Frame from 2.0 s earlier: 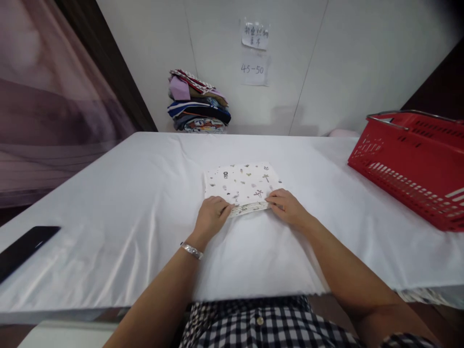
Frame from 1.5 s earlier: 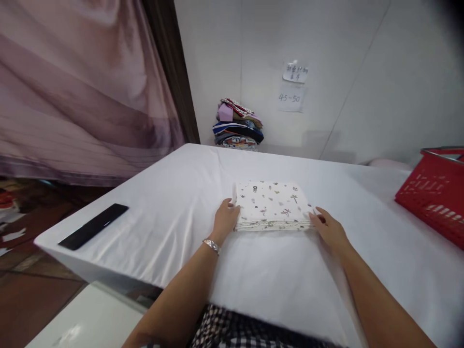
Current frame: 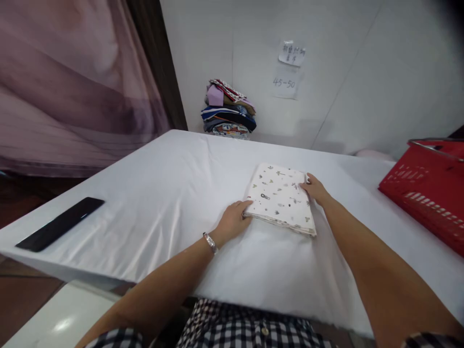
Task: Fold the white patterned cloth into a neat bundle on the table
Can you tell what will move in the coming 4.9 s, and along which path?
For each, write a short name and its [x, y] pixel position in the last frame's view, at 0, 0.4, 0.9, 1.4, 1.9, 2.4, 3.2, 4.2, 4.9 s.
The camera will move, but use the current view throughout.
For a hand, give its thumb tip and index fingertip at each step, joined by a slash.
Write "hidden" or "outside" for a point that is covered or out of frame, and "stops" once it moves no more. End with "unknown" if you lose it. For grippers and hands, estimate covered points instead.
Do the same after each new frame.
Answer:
left hand: [247, 215]/[252, 201] [260, 219]/[265, 211] [266, 215]/[269, 214] [266, 214]/[269, 216] [267, 214]/[269, 215] [267, 219]/[273, 215] [266, 214]/[267, 215] [268, 215]/[269, 217] [266, 214]/[274, 213]
right hand: [300, 184]/[306, 174] [296, 214]/[293, 212] [290, 221]/[282, 220] [290, 222]/[282, 219] [291, 222]/[283, 219] [290, 228]/[284, 226] [292, 225]/[284, 220] [294, 224]/[287, 218] [297, 223]/[289, 220]

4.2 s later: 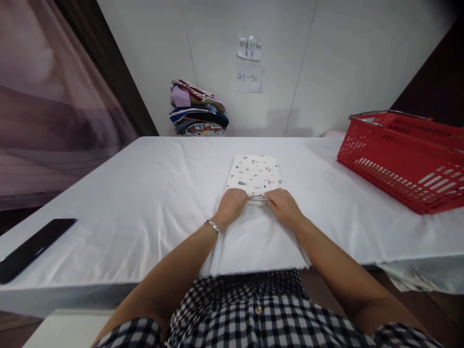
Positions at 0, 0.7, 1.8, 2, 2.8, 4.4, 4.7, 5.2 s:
white patterned cloth: [254, 177] [255, 177] [255, 182] [255, 182] [253, 179] [259, 190] [257, 186] [255, 183]
left hand: [246, 198]/[247, 200] [245, 198]/[251, 196] [241, 205]/[250, 200] [245, 207]/[253, 203] [247, 212]/[258, 206] unknown
right hand: [269, 201]/[263, 197] [272, 200]/[265, 199] [275, 208]/[265, 202] [276, 210]/[265, 204] [252, 195]/[246, 187] [246, 167]/[245, 160] [258, 167]/[258, 161] [268, 182]/[267, 178]

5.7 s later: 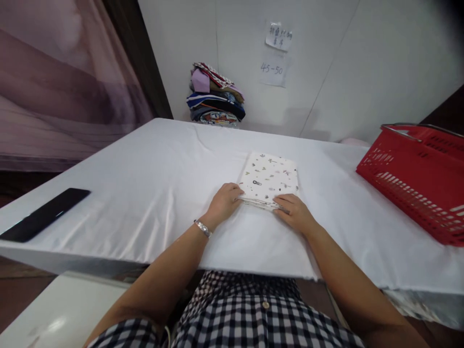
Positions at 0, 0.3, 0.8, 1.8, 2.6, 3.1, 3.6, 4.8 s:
right hand: [276, 209]/[271, 200] [275, 210]/[270, 201] [249, 199]/[245, 195] [253, 196]/[250, 192] [250, 201]/[247, 195] [252, 197]/[248, 193] [253, 201]/[245, 196] [238, 175]/[237, 166]

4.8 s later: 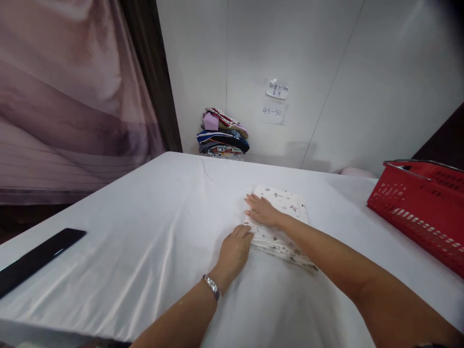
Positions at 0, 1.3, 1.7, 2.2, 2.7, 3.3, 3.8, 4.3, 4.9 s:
white patterned cloth: [280, 225] [278, 218] [277, 219] [272, 221] stops
left hand: [246, 241]/[254, 238] [244, 240]/[252, 236] [240, 233]/[245, 230] [244, 239]/[251, 231] [277, 259]/[279, 252] [282, 261]/[283, 261] [286, 267]/[286, 261] [287, 269]/[286, 265] [289, 271]/[288, 263]
right hand: [246, 213]/[245, 201] [303, 210]/[302, 208] [306, 231]/[302, 222] [303, 237]/[297, 230] [298, 247]/[291, 242] [296, 254]/[293, 246] [295, 254]/[295, 256] [299, 242]/[298, 242] [291, 226]/[296, 234]

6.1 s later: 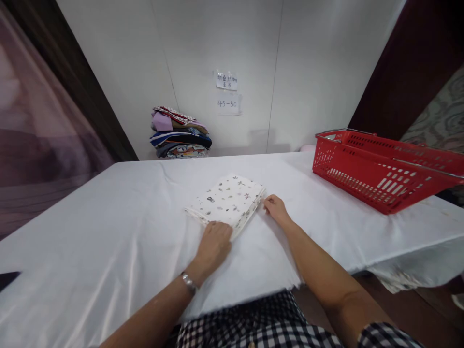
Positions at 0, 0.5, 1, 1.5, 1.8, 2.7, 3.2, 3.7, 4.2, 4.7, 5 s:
left hand: [224, 240]/[230, 238] [186, 231]/[194, 223] [204, 222]/[206, 213] [212, 218]/[212, 216] [212, 219]/[212, 215] [211, 220]/[213, 216] [212, 220]/[214, 217] [203, 221]/[203, 219] [206, 220]/[208, 220] stops
right hand: [263, 200]/[265, 203] [257, 203]/[257, 195] [260, 206]/[258, 206] [260, 207]/[257, 208] [261, 209]/[257, 208] [260, 212]/[257, 208] [262, 208]/[262, 210] [261, 209]/[256, 206] [252, 210]/[247, 210] [251, 214]/[246, 210] [250, 215]/[245, 210]

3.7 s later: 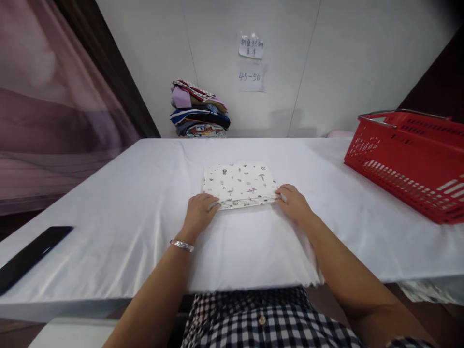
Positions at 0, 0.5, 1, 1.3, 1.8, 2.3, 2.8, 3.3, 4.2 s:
left hand: [219, 204]/[219, 201] [222, 203]/[224, 202] [224, 206]/[225, 201] [225, 205]/[226, 202] [226, 203]/[226, 202] [228, 210]/[227, 201] [228, 206]/[227, 201] [228, 204]/[228, 202] [231, 201]/[229, 204]
right hand: [280, 198]/[274, 194] [269, 198]/[264, 197] [268, 202]/[263, 197] [267, 202]/[262, 197] [266, 199]/[264, 199] [265, 204]/[262, 198] [266, 201]/[262, 197] [266, 196]/[264, 198] [266, 200]/[263, 200]

